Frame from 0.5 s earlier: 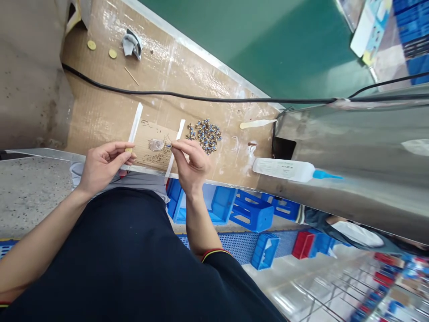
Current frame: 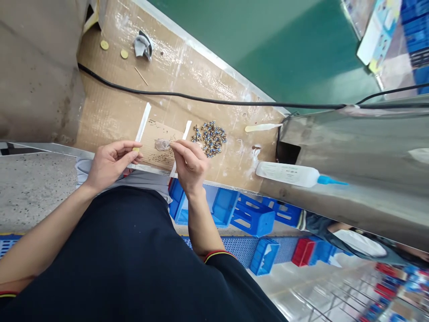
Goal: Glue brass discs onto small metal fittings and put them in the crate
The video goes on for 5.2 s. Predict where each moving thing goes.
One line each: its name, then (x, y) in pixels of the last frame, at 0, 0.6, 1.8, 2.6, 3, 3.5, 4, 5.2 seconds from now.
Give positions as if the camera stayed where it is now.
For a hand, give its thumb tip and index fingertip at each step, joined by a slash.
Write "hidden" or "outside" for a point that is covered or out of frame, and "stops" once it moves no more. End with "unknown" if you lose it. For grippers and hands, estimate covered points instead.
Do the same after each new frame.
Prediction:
small brass disc: (136, 150) (136, 150) (136, 151) (137, 152) (145, 159) (151, 165) (151, 166) (153, 174)
small metal fitting: (168, 146) (167, 147) (169, 147) (169, 147) (173, 153) (157, 164) (156, 166) (156, 179)
left hand: (142, 152)/(142, 146) (142, 153)/(142, 146) (143, 153)/(142, 146) (144, 156)/(143, 145) (151, 163)/(150, 153) (156, 168)/(160, 156) (152, 171)/(160, 156) (149, 176)/(163, 159)
right hand: (176, 148)/(167, 145) (174, 148)/(166, 147) (177, 150)/(168, 146) (177, 148)/(169, 147) (179, 156)/(175, 153) (165, 167)/(158, 165) (163, 171)/(158, 167) (160, 174)/(160, 171)

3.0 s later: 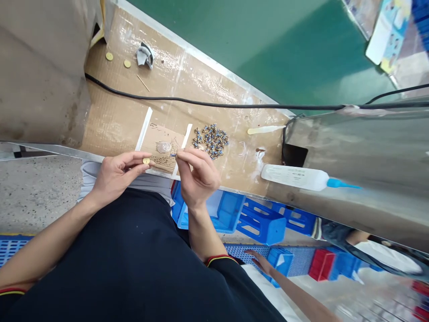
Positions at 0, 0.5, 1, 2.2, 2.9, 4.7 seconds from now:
small brass disc: (146, 161) (152, 166) (152, 167) (153, 175) hidden hidden
small metal fitting: (173, 155) (158, 165) (156, 166) (156, 180) hidden hidden
left hand: (152, 165)/(151, 155) (156, 169)/(161, 158) (153, 172)/(160, 158) (150, 176)/(163, 161) (186, 191)/(178, 170) (194, 205)/(185, 193)
right hand: (179, 158)/(175, 154) (165, 168)/(158, 166) (163, 172)/(157, 168) (160, 175)/(160, 171) (183, 191)/(180, 188) (216, 180)/(206, 182)

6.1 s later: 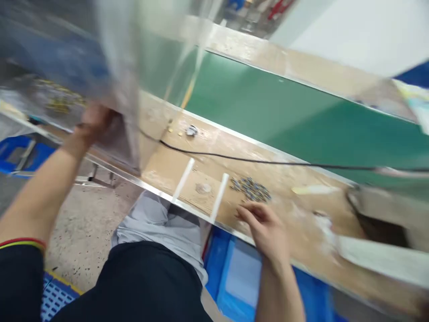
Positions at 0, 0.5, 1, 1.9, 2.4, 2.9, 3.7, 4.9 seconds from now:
small metal fitting: hidden (238, 203) (228, 195) (211, 186) (210, 188) (214, 188) (213, 188) (224, 199)
right hand: (234, 206)/(240, 206) (243, 203)/(237, 200) (232, 196)/(229, 194) (218, 189)/(210, 187) (216, 189)/(210, 188) (220, 189)/(214, 187) (218, 190)/(212, 188) (228, 199)/(228, 196)

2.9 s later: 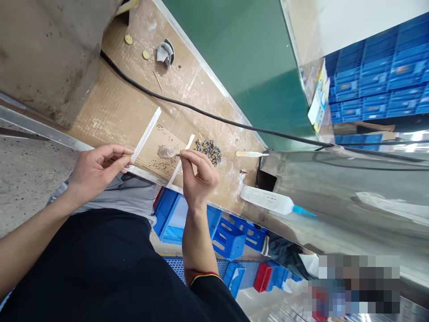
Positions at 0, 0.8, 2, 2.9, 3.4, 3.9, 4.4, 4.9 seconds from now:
small brass disc: (128, 157) (128, 160) hidden (147, 185) (145, 184) (142, 179) (141, 175) (149, 181)
small metal fitting: (178, 155) (177, 156) (187, 169) (189, 178) (193, 173) (178, 155) (181, 159) (156, 185)
left hand: (129, 160)/(132, 153) (129, 161)/(133, 154) (150, 171)/(151, 170) (152, 185)/(148, 183) (152, 185)/(153, 181) (149, 185)/(147, 173) (148, 180)/(149, 167) (154, 186)/(159, 173)
right hand: (184, 156)/(178, 155) (182, 158)/(176, 156) (191, 169)/(191, 165) (189, 179)/(188, 173) (191, 173)/(189, 167) (185, 158)/(178, 155) (185, 162)/(182, 159) (163, 186)/(161, 186)

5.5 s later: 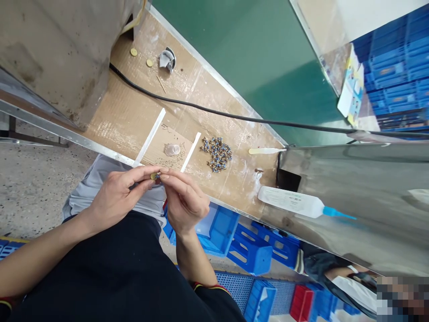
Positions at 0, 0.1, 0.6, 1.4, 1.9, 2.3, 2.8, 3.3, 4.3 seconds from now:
small brass disc: (153, 176) (154, 177) (153, 181) (158, 190) (161, 196) (165, 200) (165, 188) (172, 192) (206, 221)
small metal fitting: (158, 177) (158, 177) (156, 180) (156, 189) (161, 200) (167, 201) (168, 189) (171, 185) (208, 221)
left hand: (157, 181)/(165, 169) (157, 181)/(164, 169) (153, 184)/(162, 173) (150, 190)/(162, 187) (153, 194)/(182, 174) (155, 193)/(191, 179) (164, 190)/(171, 164) (172, 191)/(179, 178) (208, 223)/(201, 197)
right hand: (164, 181)/(161, 177) (165, 182)/(161, 178) (162, 190)/(158, 186) (156, 203)/(152, 204) (165, 193)/(164, 188) (166, 193)/(166, 193) (169, 188)/(168, 186) (181, 191)/(177, 190) (219, 231)/(213, 226)

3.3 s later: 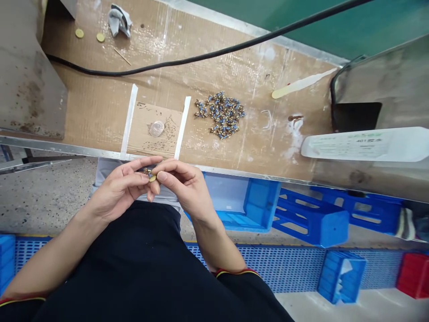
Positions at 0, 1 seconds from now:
small brass disc: (152, 178) (208, 201)
small metal fitting: (149, 172) (210, 200)
left hand: (153, 178)/(164, 160) (212, 202)/(204, 175)
right hand: (157, 175)/(153, 175) (221, 210)/(216, 205)

